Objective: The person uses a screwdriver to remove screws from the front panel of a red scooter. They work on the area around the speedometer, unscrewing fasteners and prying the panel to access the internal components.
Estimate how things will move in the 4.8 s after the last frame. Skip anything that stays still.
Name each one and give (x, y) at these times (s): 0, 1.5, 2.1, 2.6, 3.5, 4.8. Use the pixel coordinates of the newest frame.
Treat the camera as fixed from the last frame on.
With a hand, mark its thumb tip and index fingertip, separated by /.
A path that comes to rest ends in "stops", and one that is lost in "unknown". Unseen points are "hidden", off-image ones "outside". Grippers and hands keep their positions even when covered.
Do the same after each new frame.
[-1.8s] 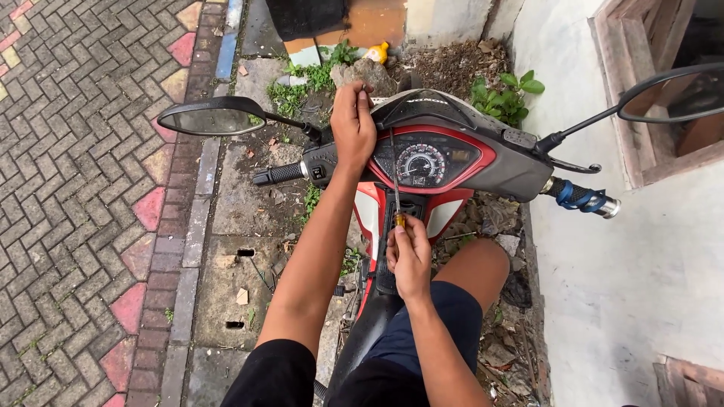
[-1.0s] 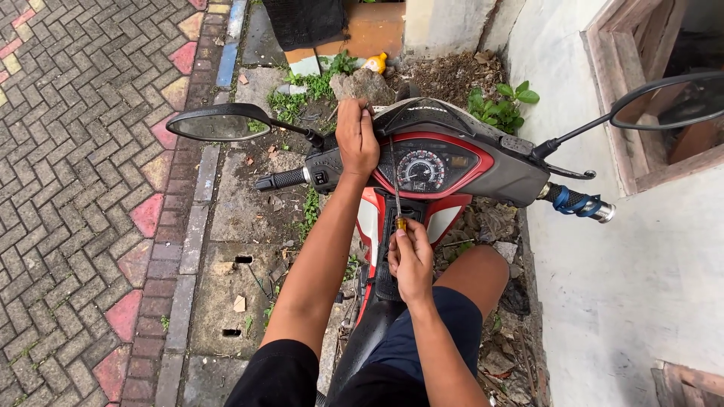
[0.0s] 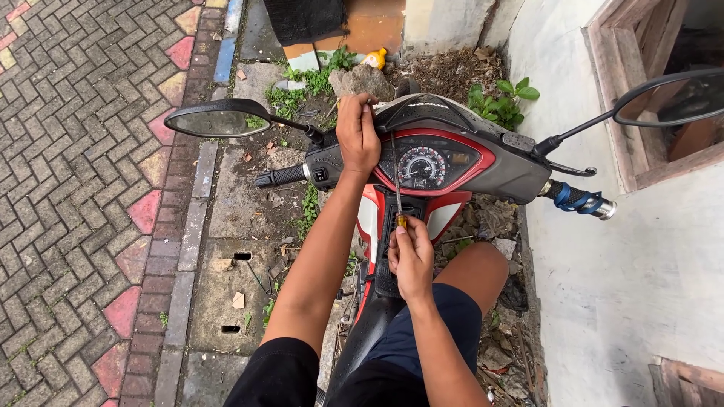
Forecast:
right hand: (402, 230)/(396, 218) (380, 218)/(384, 222) (390, 227)/(371, 227) (398, 221)/(368, 222) (390, 221)/(373, 222) (386, 232)/(380, 225)

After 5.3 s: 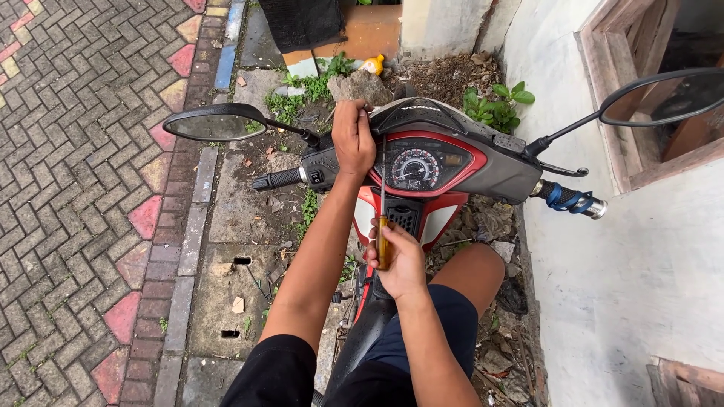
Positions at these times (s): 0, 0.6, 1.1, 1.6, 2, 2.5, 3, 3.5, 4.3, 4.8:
left hand: (360, 110)/(371, 112) (360, 109)/(372, 112) (360, 110)/(372, 111) (359, 110)/(371, 112) (359, 109)/(369, 114) (323, 163)/(331, 152) (362, 160)/(360, 158) (378, 135)/(375, 136) stops
right hand: (384, 230)/(372, 222) (379, 228)/(373, 224) (378, 228)/(374, 225) (376, 228)/(370, 225) (388, 225)/(369, 221) (388, 221)/(386, 222) (378, 225)/(381, 224) (385, 222)/(378, 223) (398, 218)/(376, 222) (391, 221)/(379, 223)

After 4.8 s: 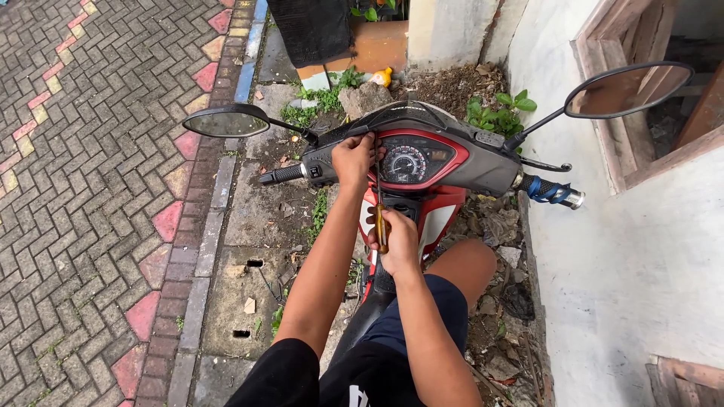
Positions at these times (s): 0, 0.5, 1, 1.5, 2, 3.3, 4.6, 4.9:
yellow-handled screwdriver: (379, 193) (376, 194) (375, 194) (374, 195) (375, 195) (435, 217) (470, 220) (534, 217)
left hand: (369, 137)/(370, 139) (370, 136)/(372, 138) (372, 136)/(374, 138) (372, 136)/(373, 138) (372, 136)/(374, 139) (372, 134)/(368, 136) (414, 181)/(408, 179) (456, 243)/(454, 235)
right hand: (382, 210)/(371, 212) (378, 211)/(370, 211) (376, 209)/(371, 211) (370, 211)/(369, 209) (368, 211)/(371, 211) (424, 239)/(429, 237) (440, 236)/(440, 234) (480, 247)/(477, 233)

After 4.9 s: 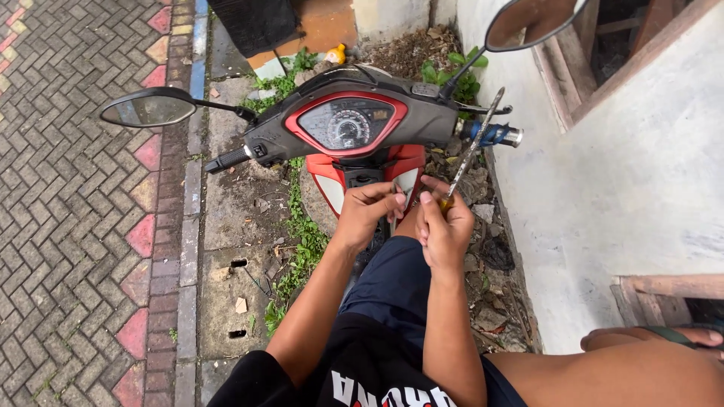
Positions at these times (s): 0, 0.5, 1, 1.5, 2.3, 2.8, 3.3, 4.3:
yellow-handled screwdriver: (469, 155) (573, 179) (620, 207) (611, 216) (603, 218) (593, 216) (588, 213) (549, 187)
small metal screw: (400, 191) (474, 218) (498, 232) (508, 246) (506, 258) (504, 257) (502, 254) (479, 234)
left hand: (405, 196)/(404, 190) (474, 228)/(476, 216) (496, 237)/(504, 211) (502, 249)/(508, 227) (495, 258)/(498, 250) (493, 257)/(495, 248) (490, 253)/(492, 243) (460, 222)/(476, 221)
right hand: (423, 194)/(420, 181) (499, 225)/(490, 219) (519, 239)/(529, 228) (523, 246)/(527, 241) (520, 263)/(522, 258) (519, 263)/(521, 258) (517, 257)/(519, 255) (493, 238)/(494, 237)

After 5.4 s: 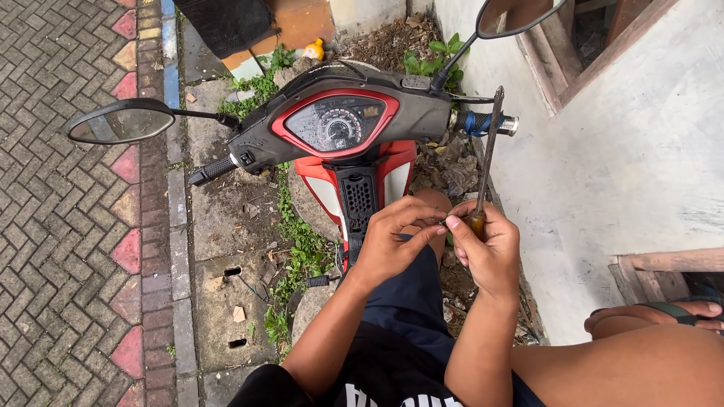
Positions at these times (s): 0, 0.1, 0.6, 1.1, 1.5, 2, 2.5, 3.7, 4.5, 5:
yellow-handled screwdriver: (486, 165) (483, 163) (491, 153) (480, 154) (475, 152) (480, 153) (477, 152) (385, 164) (374, 153) (383, 154)
small metal screw: (443, 222) (440, 219) (365, 149) hidden hidden hidden hidden hidden hidden hidden
left hand: (443, 227)/(442, 211) (440, 222)/(439, 209) (369, 151)/(363, 144) (334, 131)/(332, 129) (334, 113)/(331, 112) (365, 93)/(361, 96) (362, 90)/(357, 93) (347, 81)/(341, 48) (344, 84)/(353, 66) (347, 82)/(352, 63)
right hand: (451, 219)/(453, 216) (449, 217)/(449, 212) (455, 206)/(453, 198) (448, 204)/(445, 198) (445, 203)/(442, 196) (449, 202)/(447, 196) (449, 199)/(447, 193) (389, 203)/(394, 180) (378, 192)/(383, 169) (386, 191)/(392, 169)

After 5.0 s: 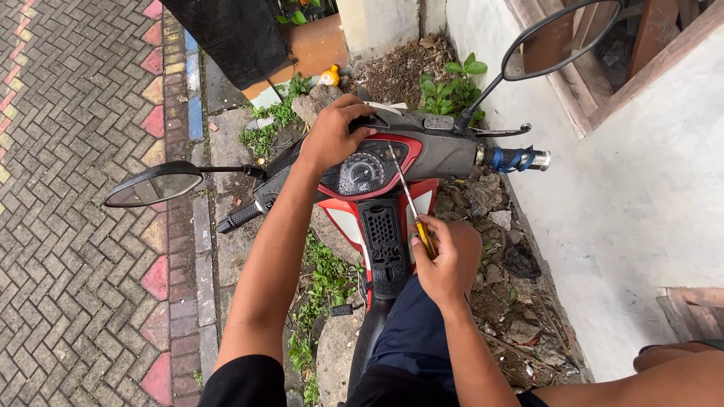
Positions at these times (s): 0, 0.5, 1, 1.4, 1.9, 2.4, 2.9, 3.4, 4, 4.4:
yellow-handled screwdriver: (411, 200) (409, 200) (407, 197) (416, 203) (504, 205) (473, 191) (430, 199) (421, 202) (412, 199) (411, 199)
right hand: (415, 239)/(420, 215) (415, 237)/(418, 214) (415, 236)/(416, 211) (422, 233)/(423, 210) (499, 228)/(507, 203) (479, 227)/(482, 203) (443, 235)/(441, 211) (430, 235)/(428, 212) (419, 234)/(418, 211) (418, 232)/(421, 208)

